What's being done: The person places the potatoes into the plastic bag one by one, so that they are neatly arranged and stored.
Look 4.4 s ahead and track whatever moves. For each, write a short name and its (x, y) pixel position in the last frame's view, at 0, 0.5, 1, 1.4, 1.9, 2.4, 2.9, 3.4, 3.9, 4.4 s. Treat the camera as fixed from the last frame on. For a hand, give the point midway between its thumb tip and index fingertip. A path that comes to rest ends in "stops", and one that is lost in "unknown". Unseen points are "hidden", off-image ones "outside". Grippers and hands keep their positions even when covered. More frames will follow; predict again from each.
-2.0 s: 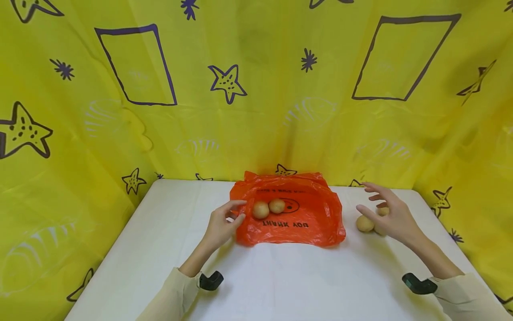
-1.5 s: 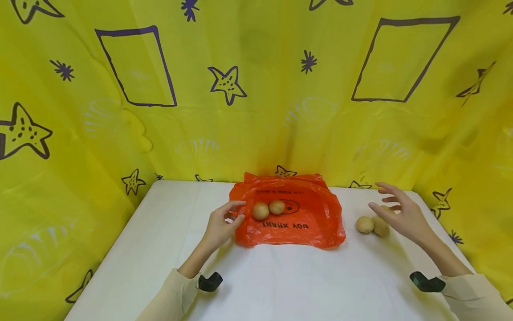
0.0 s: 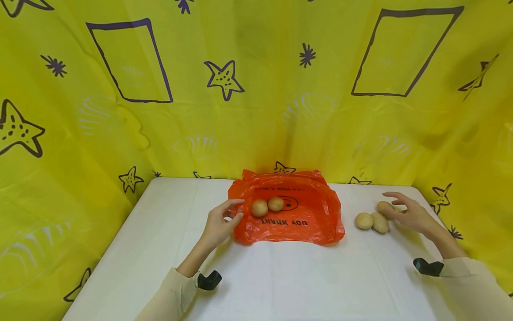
right hand: (388, 202) (387, 206) (387, 208) (388, 209) (388, 210) (389, 212) (392, 212) (394, 210) (391, 211) (386, 214)

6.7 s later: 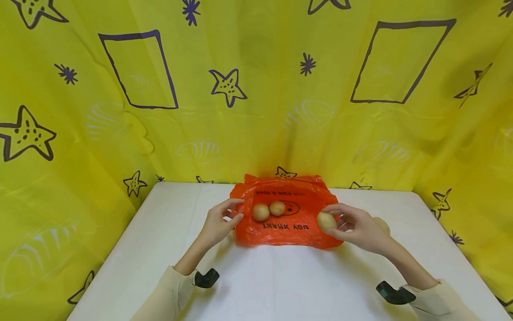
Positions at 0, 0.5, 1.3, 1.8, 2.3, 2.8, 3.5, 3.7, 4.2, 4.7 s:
light brown potato: (327, 222) (312, 218) (293, 211) stops
right hand: (330, 224) (314, 220) (294, 212) (294, 210) (295, 209) (295, 209) (293, 209) (292, 209) (289, 213) (289, 216)

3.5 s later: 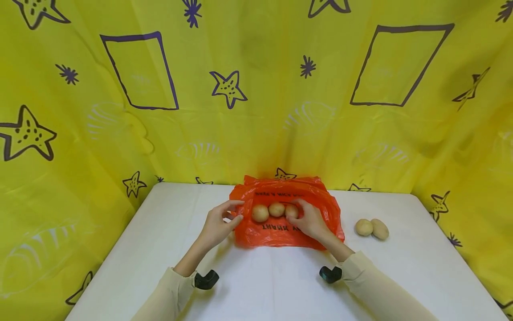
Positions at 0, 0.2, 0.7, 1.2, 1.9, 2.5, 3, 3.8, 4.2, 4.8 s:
right hand: (292, 210) (292, 210) (289, 215) (288, 217) (293, 218) (302, 217) (323, 216) (358, 217) (370, 220) (379, 222)

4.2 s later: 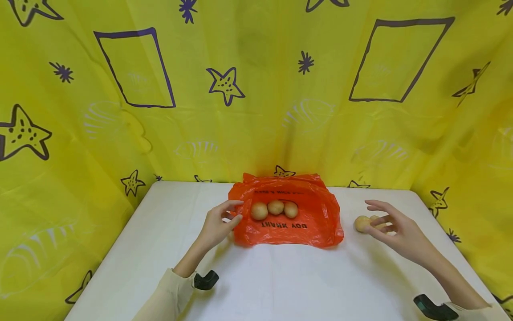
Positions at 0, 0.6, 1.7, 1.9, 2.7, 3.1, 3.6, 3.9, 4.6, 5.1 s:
right hand: (369, 217) (378, 219) (381, 221) (381, 221) (378, 224) (378, 225) (379, 226) (378, 227) (380, 225) (380, 220)

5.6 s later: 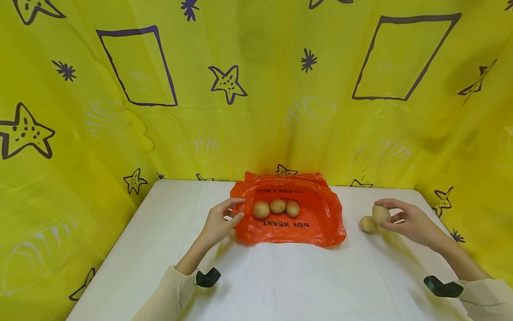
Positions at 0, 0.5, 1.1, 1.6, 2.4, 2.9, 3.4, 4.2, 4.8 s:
light brown potato: (381, 216) (375, 216) (364, 217) (353, 217) (333, 216) (321, 218) (310, 219) (289, 223) (279, 225)
right hand: (382, 216) (375, 216) (363, 218) (354, 219) (334, 219) (322, 220) (310, 221) (288, 224) (279, 225)

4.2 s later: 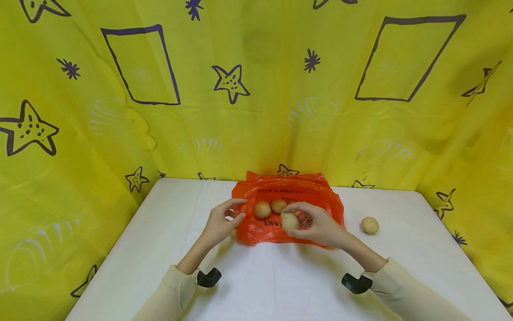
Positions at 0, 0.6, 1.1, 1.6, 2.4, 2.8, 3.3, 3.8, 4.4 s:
light brown potato: (290, 223) (281, 225) (275, 224) (272, 226) stops
right hand: (290, 224) (280, 225) (274, 225) (270, 227) (270, 227) (269, 227) (269, 228) (273, 227) (275, 227)

